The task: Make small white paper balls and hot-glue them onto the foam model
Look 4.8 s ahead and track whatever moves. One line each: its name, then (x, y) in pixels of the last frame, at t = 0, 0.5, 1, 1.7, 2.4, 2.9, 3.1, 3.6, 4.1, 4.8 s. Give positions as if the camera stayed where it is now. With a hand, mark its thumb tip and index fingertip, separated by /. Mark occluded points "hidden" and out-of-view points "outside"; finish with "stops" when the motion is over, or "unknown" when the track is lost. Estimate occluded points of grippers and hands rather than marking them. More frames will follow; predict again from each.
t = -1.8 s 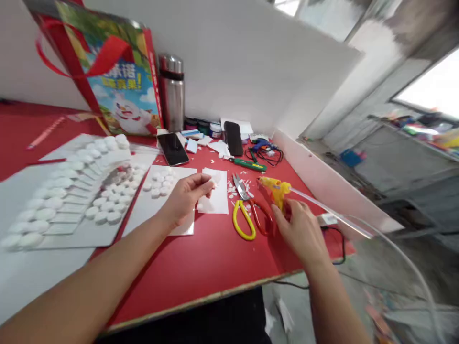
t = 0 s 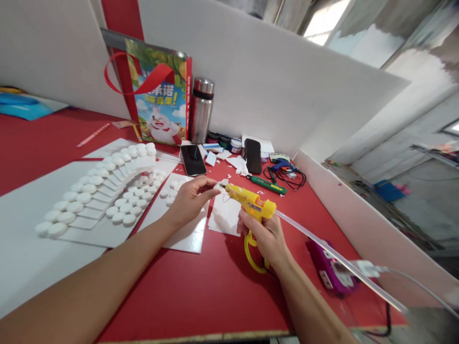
yellow hot glue gun: (252, 204) (252, 203) (254, 202) (251, 202) (265, 195) (289, 208) stops
small white paper ball: (218, 187) (218, 186) (219, 186) (219, 184) (221, 184) (225, 190) (225, 189) (227, 192) (225, 196) (228, 198)
left hand: (220, 189)/(219, 189) (221, 189)/(218, 187) (221, 189)/(219, 189) (222, 188)/(217, 188) (221, 188)/(217, 189) (226, 194)/(224, 195) (226, 193)/(224, 195) (227, 195)/(226, 197) (226, 194)/(224, 200) (228, 198)/(225, 204)
right hand: (242, 213)/(241, 230) (241, 211)/(241, 230) (244, 209)/(244, 230) (242, 211)/(244, 232) (252, 201)/(252, 220) (280, 209)/(285, 224) (278, 213)/(289, 229) (285, 239)/(290, 234) (233, 198)/(229, 196) (232, 199)/(228, 206)

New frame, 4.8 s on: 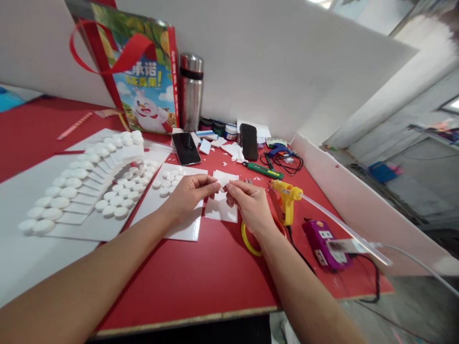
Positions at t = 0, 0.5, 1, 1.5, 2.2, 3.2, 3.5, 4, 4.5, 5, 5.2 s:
right hand: (227, 186)/(224, 193) (228, 185)/(226, 197) (228, 188)/(220, 195) (227, 194)/(220, 188) (225, 197)/(216, 186) (222, 199)/(213, 184) (222, 200)/(215, 191) (231, 184)/(218, 179) (222, 186)/(219, 186) (245, 172)/(229, 175) (230, 183)/(225, 185)

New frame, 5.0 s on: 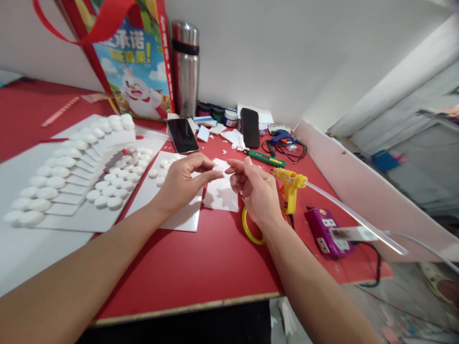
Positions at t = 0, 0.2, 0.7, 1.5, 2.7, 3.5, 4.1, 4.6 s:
small white paper ball: (219, 169) (217, 173) (217, 174) (221, 173) (219, 174) (233, 191) (231, 190) (224, 178)
left hand: (224, 172)/(217, 176) (225, 176)/(216, 177) (226, 179)/(223, 173) (224, 177)/(233, 167) (223, 179)/(220, 174) (234, 197)/(235, 190) (233, 194)/(231, 190) (233, 183)/(226, 178)
right hand: (247, 158)/(229, 162) (230, 170)/(225, 173) (222, 176)/(221, 175) (225, 175)/(226, 176) (265, 204)/(281, 225) (238, 195)/(241, 203) (260, 200)/(259, 211) (278, 191)/(286, 199)

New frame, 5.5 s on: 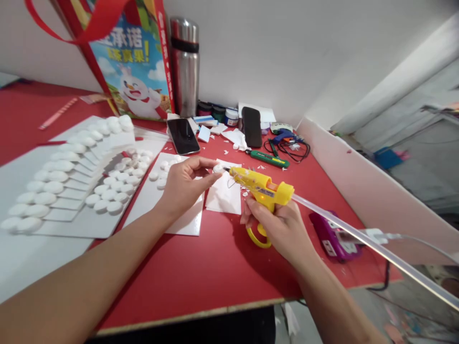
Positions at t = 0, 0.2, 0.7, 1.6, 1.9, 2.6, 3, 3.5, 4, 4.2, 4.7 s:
yellow hot glue gun: (263, 188) (263, 188) (261, 191) (265, 193) (264, 193) (302, 186) stops
small white paper ball: (218, 169) (219, 170) (217, 168) (219, 169) (219, 170) (222, 172) (224, 172) (226, 175) stops
left hand: (224, 175)/(218, 166) (224, 177)/(218, 167) (227, 174)/(217, 166) (227, 176)/(218, 168) (227, 176)/(219, 168) (230, 177)/(221, 170) (228, 176)/(223, 169) (227, 175)/(226, 171) stops
right hand: (249, 200)/(246, 216) (247, 200)/(246, 218) (247, 204)/(248, 226) (249, 203)/(253, 231) (249, 205)/(254, 230) (288, 190)/(287, 195) (287, 195)/(298, 206) (271, 199)/(268, 189) (233, 170)/(233, 167) (232, 169)/(233, 169) (231, 173)/(228, 175)

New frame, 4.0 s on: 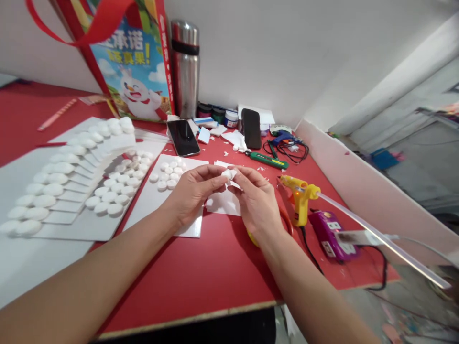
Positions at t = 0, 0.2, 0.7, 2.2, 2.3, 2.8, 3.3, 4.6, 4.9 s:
left hand: (232, 177)/(228, 173) (232, 178)/(228, 174) (232, 181)/(226, 176) (222, 171)/(219, 174) (221, 171)/(218, 174) (222, 168)/(215, 174) (225, 171)/(219, 172) (226, 176)/(222, 168) (229, 179)/(228, 170)
right hand: (234, 172)/(235, 170) (234, 172)/(234, 171) (232, 175)/(229, 177) (227, 185)/(217, 164) (225, 187)/(215, 164) (236, 182)/(228, 157) (231, 186)/(220, 169) (236, 172)/(232, 173) (229, 175)/(231, 178)

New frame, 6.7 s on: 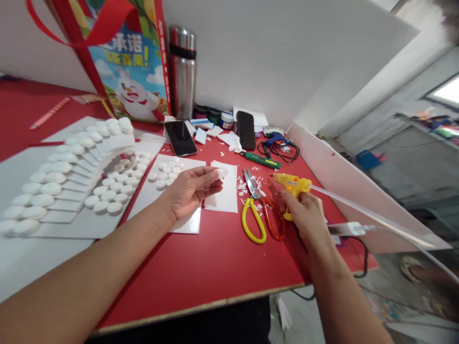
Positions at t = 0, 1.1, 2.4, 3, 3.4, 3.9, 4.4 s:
yellow hot glue gun: (292, 186) (270, 195) (294, 180) (290, 186) stops
right hand: (283, 189)/(287, 205) (256, 202)/(267, 233) (280, 184)/(279, 191) (287, 211)/(292, 201) (238, 181)/(228, 166) (231, 184)/(221, 171) (233, 187)/(219, 171)

